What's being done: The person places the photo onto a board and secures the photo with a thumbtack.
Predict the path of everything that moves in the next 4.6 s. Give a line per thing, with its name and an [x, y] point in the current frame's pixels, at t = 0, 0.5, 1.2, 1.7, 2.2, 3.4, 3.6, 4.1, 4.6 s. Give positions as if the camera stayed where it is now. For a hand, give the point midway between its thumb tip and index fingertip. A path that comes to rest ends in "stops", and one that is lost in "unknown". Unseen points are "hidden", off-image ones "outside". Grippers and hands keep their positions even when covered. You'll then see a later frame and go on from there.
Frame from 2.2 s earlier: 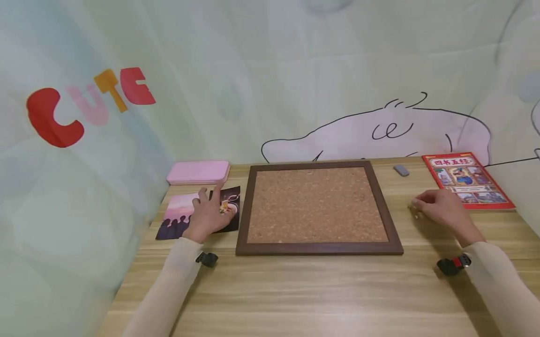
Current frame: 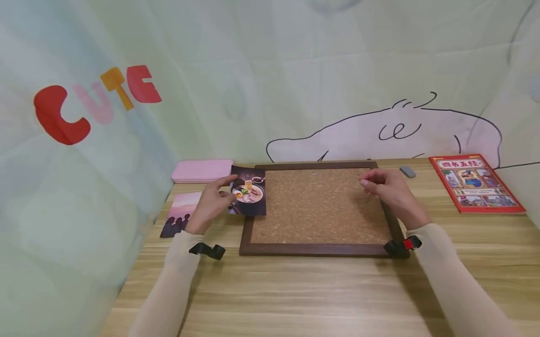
dark ramen bowl photo: [248, 192] [265, 191] [276, 193] [280, 197] [281, 200] stops
small metal thumbtack: [359, 180] [333, 178] [310, 179] [297, 177] [294, 176] [281, 184] stops
left hand: [227, 186] [242, 185] [255, 187] [259, 192] [260, 197] stops
right hand: [349, 181] [322, 179] [299, 179] [287, 177] [284, 175] [272, 184] stops

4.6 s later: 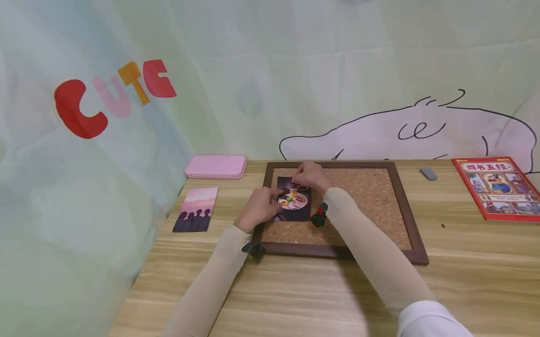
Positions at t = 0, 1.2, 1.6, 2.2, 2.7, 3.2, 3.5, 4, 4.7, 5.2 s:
pink sunset silhouette photo: [196, 210] [196, 210] [196, 210] [196, 210] [196, 210] [196, 210] [196, 210] [205, 210] [209, 208] [208, 207]
left hand: [272, 197] [272, 198] [270, 193] [231, 181] [199, 189] [192, 200] [193, 201] [193, 201] [190, 202] [187, 198]
right hand: [284, 180] [285, 181] [288, 178] [325, 175] [377, 179] [407, 193] [417, 203] [428, 212] [429, 219] [431, 222]

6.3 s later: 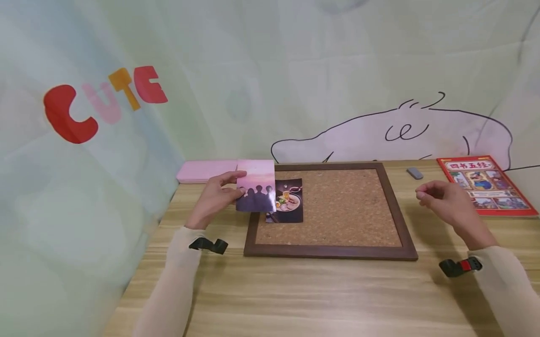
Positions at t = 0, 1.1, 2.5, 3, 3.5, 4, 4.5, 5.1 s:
pink sunset silhouette photo: [256, 186] [312, 190] [349, 193] [359, 194] [361, 197] stops
small metal thumbtack: [417, 194] [386, 183] [370, 180] [371, 180] [372, 181] [364, 183] [358, 184] [358, 182]
left hand: [236, 182] [293, 186] [328, 187] [338, 189] [340, 192] stops
right hand: [404, 193] [374, 181] [358, 177] [359, 179] [360, 180] [352, 183] stops

